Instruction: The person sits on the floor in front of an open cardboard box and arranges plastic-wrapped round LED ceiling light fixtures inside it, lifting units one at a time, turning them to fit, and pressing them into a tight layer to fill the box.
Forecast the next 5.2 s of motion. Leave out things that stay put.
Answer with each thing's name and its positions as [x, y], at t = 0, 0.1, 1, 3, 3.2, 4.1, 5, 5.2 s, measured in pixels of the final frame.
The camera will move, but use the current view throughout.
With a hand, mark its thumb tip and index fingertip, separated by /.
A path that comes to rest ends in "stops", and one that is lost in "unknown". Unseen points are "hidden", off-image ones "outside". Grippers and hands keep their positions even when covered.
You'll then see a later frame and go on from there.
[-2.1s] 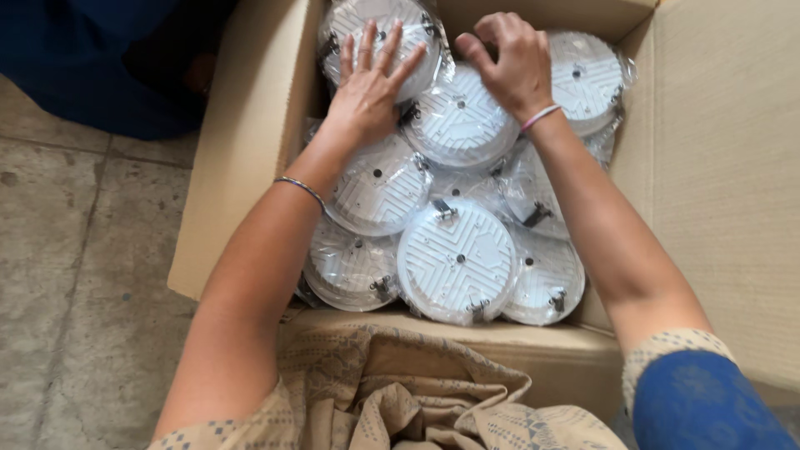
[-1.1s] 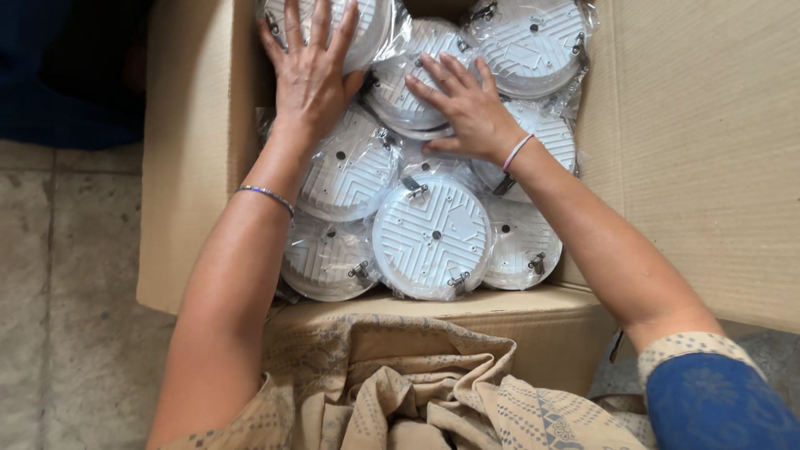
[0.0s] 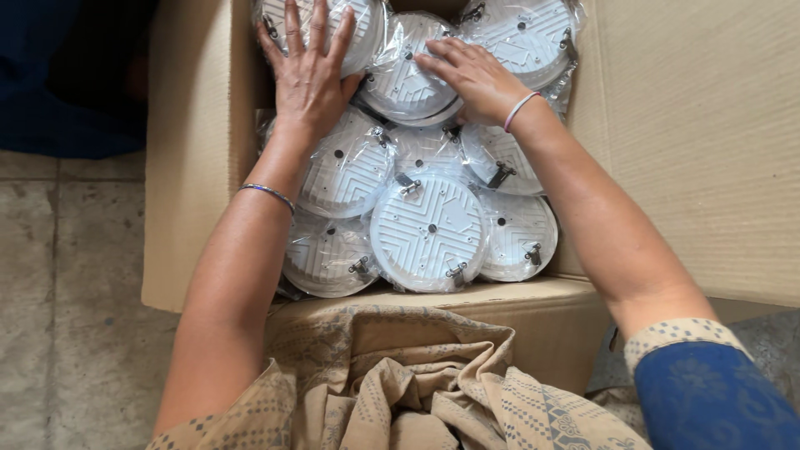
plastic-wrapped round white LED fixture: [410, 65] [409, 65] [411, 74] [413, 87] stops
plastic-wrapped round white LED fixture: [430, 231] [430, 231] [430, 231] [430, 231] [432, 226] [441, 219] [441, 233] [441, 233]
right hand: [461, 121]/[415, 56] [467, 111]/[413, 53] [459, 109]/[420, 77] [395, 240]/[393, 212] [380, 259]/[375, 234] [373, 204]/[391, 140] [384, 30]/outside outside

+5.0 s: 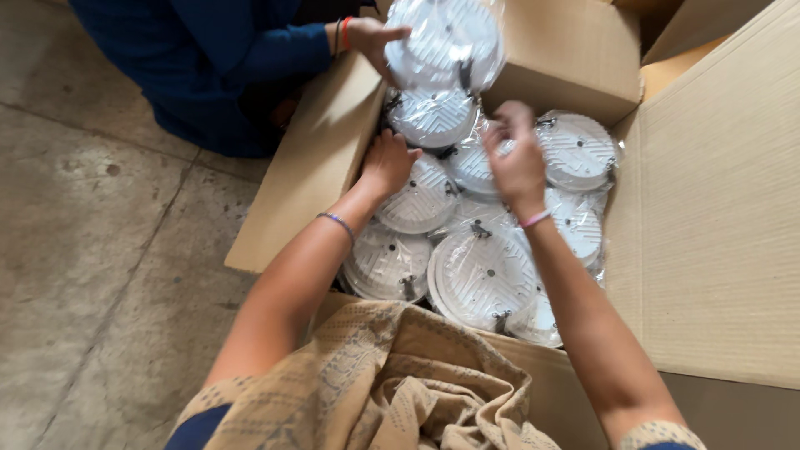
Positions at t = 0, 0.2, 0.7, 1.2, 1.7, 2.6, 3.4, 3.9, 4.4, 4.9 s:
plastic-wrapped round white LED fixture: [445, 37] [445, 37] [509, 122] [522, 144] [527, 142] [540, 168] [540, 186] [428, 155] [411, 242] [401, 246]
left hand: [424, 148]/[401, 142] [417, 141]/[405, 124] [459, 173]/[460, 135] [477, 181]/[466, 146] [477, 185]/[465, 139] [459, 182]/[471, 169] [473, 160]/[474, 161] [367, 108]/[379, 118] [397, 228]/[376, 208] [388, 229]/[363, 208]
right hand: [482, 119]/[498, 102] [515, 66]/[514, 81] [561, 145]/[543, 124] [560, 172]/[551, 147] [556, 180]/[558, 151] [560, 188]/[567, 188] [609, 190]/[581, 173] [566, 178]/[540, 176] [440, 242]/[447, 209] [429, 242]/[440, 216]

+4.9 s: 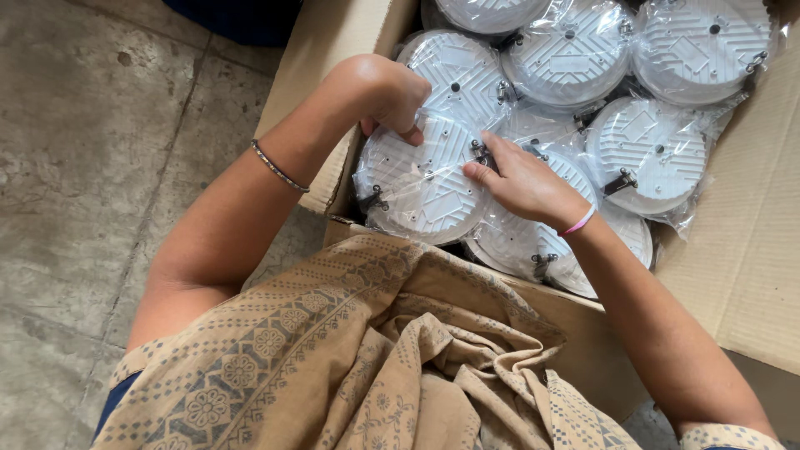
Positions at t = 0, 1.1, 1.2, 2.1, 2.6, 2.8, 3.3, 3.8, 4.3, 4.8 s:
left hand: [418, 148]/[391, 120] [509, 26]/outside [533, 4]/outside [536, 9]/outside [534, 11]/outside stops
right hand: [466, 167]/[484, 134] [527, 38]/outside [532, 20]/outside [577, 27]/outside [445, 131]/[449, 109] stops

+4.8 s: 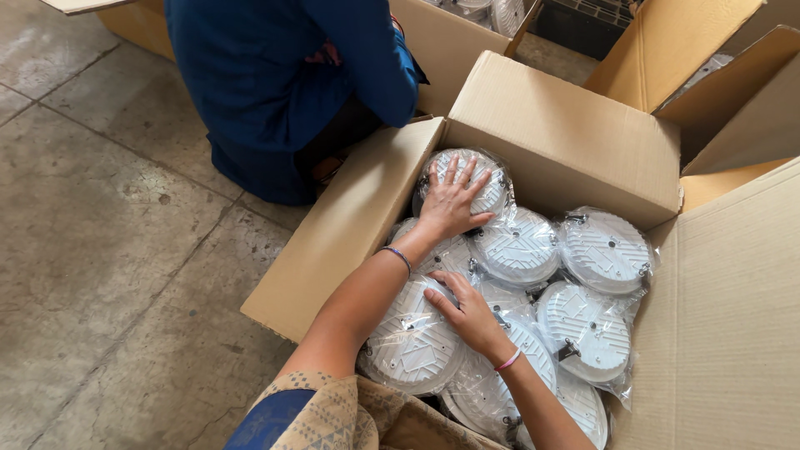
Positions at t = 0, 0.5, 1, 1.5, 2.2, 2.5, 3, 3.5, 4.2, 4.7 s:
plastic-wrapped round white LED fixture: hidden hidden hidden hidden hidden [471, 43] [516, 157] [514, 232] [518, 240] [524, 228]
left hand: [492, 216]/[488, 170] [492, 217]/[488, 170] [503, 196]/[486, 151] [460, 96]/[437, 94] [446, 83]/[429, 97] [447, 81]/[443, 97] [499, 179]/[497, 170] [491, 246]/[470, 211] [493, 257]/[489, 220] [485, 211]/[476, 191]

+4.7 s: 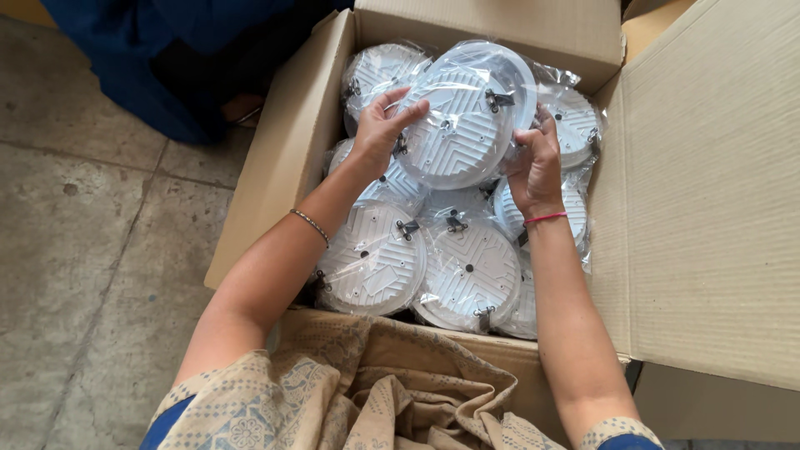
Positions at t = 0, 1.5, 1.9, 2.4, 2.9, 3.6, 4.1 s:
plastic-wrapped round white LED fixture: [466, 117] [435, 108] [440, 118] [467, 126] [547, 132] [519, 201] [541, 192]
left hand: [422, 108]/[411, 90] [409, 92]/[406, 42] [415, 108]/[417, 52] [434, 111]/[432, 59] [436, 108]/[440, 106] [484, 204]/[463, 173] [505, 196]/[487, 167]
right hand: [523, 136]/[527, 102] [435, 191]/[489, 98] [504, 125]/[515, 104] [505, 127]/[502, 113] [588, 124]/[585, 116] [538, 178]/[544, 172] [561, 168]/[566, 159]

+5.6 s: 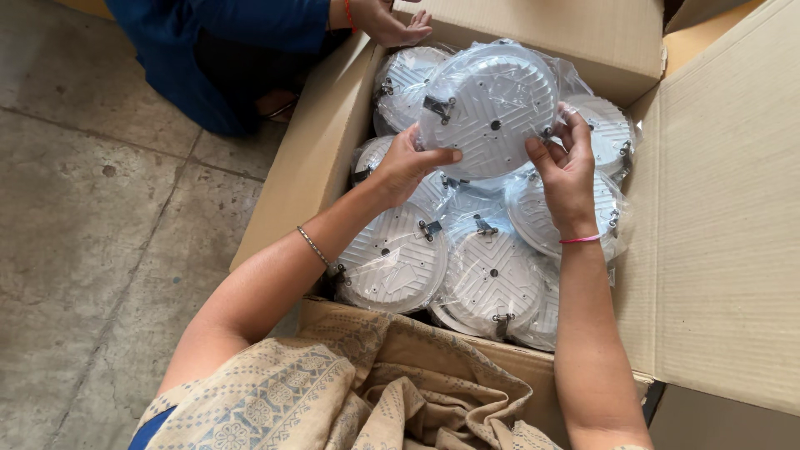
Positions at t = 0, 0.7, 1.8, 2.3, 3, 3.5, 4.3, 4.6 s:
plastic-wrapped round white LED fixture: [491, 115] [450, 153] [460, 170] [462, 177] [462, 178] [452, 183] stops
plastic-wrapped round white LED fixture: hidden hidden hidden [416, 50] [416, 50] [423, 56] [485, 90] [452, 99]
left hand: [456, 157]/[452, 125] [415, 150]/[414, 118] [436, 158]/[411, 119] [443, 160]/[414, 129] [450, 154]/[420, 128] [447, 128]/[429, 108] [381, 89]/[438, 92] [404, 97]/[419, 79]
right hand: [530, 140]/[558, 105] [496, 165]/[512, 150] [477, 165]/[503, 137] [517, 140]/[527, 130] [546, 165]/[568, 152] [453, 56]/[461, 29] [497, 143]/[532, 107] [493, 141]/[480, 107]

